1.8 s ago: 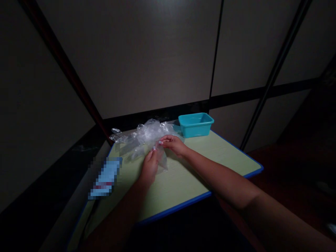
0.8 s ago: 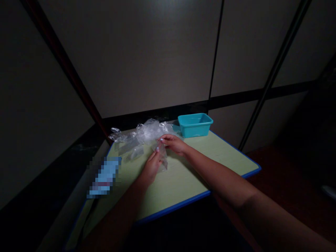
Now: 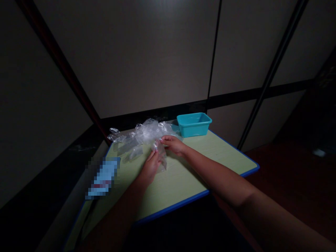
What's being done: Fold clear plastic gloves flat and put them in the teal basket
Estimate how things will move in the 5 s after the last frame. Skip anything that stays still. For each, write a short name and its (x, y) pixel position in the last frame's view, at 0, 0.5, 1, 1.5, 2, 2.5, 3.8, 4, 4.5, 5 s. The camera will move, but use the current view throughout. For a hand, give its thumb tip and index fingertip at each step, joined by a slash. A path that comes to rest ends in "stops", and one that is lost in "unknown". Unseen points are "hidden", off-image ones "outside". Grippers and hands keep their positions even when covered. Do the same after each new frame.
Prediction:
clear plastic glove: (160, 153) (160, 152) (162, 151) (162, 152) (162, 155) (161, 155) (157, 160) stops
left hand: (158, 148)/(158, 142) (169, 159)/(159, 146) (169, 161)/(170, 156) (175, 165)/(172, 159) (176, 172)/(170, 158) (182, 175)/(170, 161) (157, 151)/(156, 156) (155, 150)/(152, 156) (154, 153)/(152, 156) (154, 155)/(151, 159)
right hand: (160, 141)/(162, 143) (162, 141)/(165, 142) (163, 139)/(165, 141) (162, 141)/(165, 142) (164, 141)/(166, 142) (163, 142)/(164, 143) (154, 149)/(156, 149) (155, 147)/(158, 150) (155, 150)/(158, 154) (154, 155)/(158, 158)

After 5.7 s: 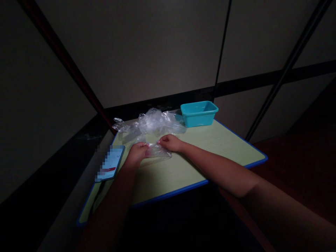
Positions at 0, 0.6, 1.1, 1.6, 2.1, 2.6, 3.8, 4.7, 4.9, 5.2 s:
clear plastic glove: (157, 150) (156, 153) (156, 154) (156, 154) (155, 155) (154, 156) (153, 158) (158, 154) stops
left hand: (151, 145)/(150, 147) (150, 146)/(148, 151) (151, 146)/(147, 150) (151, 151)/(149, 147) (148, 153)/(147, 150) (149, 154)/(147, 150) (147, 158)/(143, 154) (156, 156)/(154, 146) (156, 157)/(155, 147) (159, 157)/(155, 147)
right hand: (157, 143)/(162, 147) (161, 146)/(157, 146) (161, 147)/(157, 146) (161, 145)/(157, 146) (161, 150)/(158, 146) (161, 150)/(156, 147) (160, 155)/(153, 152) (159, 154)/(153, 147) (158, 148)/(156, 145) (159, 145)/(157, 143)

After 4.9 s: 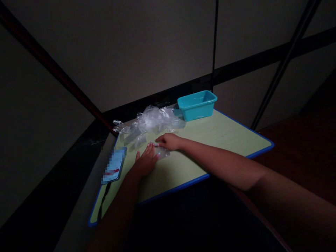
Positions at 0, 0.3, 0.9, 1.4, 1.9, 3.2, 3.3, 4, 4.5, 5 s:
right hand: (158, 145)/(156, 142) (159, 143)/(157, 141) (161, 142)/(159, 138) (164, 151)/(156, 143) (169, 157)/(158, 142) (166, 144)/(162, 135) (163, 145)/(161, 135) (162, 144)/(161, 134) (163, 146)/(160, 134) (171, 159)/(160, 136)

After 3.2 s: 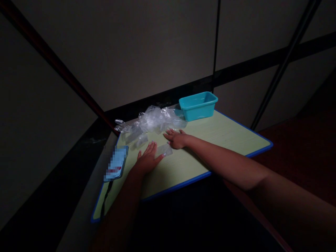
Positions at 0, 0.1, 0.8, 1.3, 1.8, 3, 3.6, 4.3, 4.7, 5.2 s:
clear plastic glove: (163, 150) (163, 150) (162, 151) (162, 150) (163, 150) (160, 149) (161, 148) (165, 141) (167, 144) (167, 145)
right hand: (167, 143)/(163, 134) (165, 145)/(162, 135) (164, 143)/(162, 134) (165, 145)/(161, 133) (172, 158)/(162, 136) (166, 144)/(162, 136) (168, 144)/(164, 136) (171, 140)/(163, 134) (170, 145)/(163, 137) (169, 141)/(163, 135)

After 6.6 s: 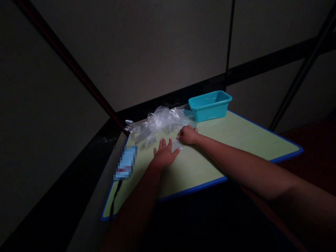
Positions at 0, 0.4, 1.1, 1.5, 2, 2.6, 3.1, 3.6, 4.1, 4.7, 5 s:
right hand: (177, 137)/(180, 138) (176, 138)/(179, 140) (176, 139)/(178, 140) (176, 140)/(177, 138) (174, 140)/(178, 140) (177, 137)/(179, 138) (182, 132)/(184, 132) (180, 130)/(181, 130) (177, 142)/(173, 135) stops

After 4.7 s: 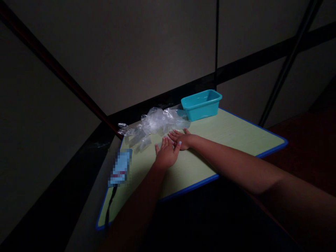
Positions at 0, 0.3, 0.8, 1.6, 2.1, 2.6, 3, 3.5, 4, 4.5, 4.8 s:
left hand: (179, 143)/(171, 138) (176, 144)/(166, 139) (167, 145)/(158, 141) (162, 146)/(158, 140) (168, 145)/(165, 138) (168, 147)/(158, 143) (166, 146)/(156, 141) (173, 143)/(170, 138) (166, 143)/(159, 140) (165, 144)/(157, 140) (169, 146)/(166, 139)

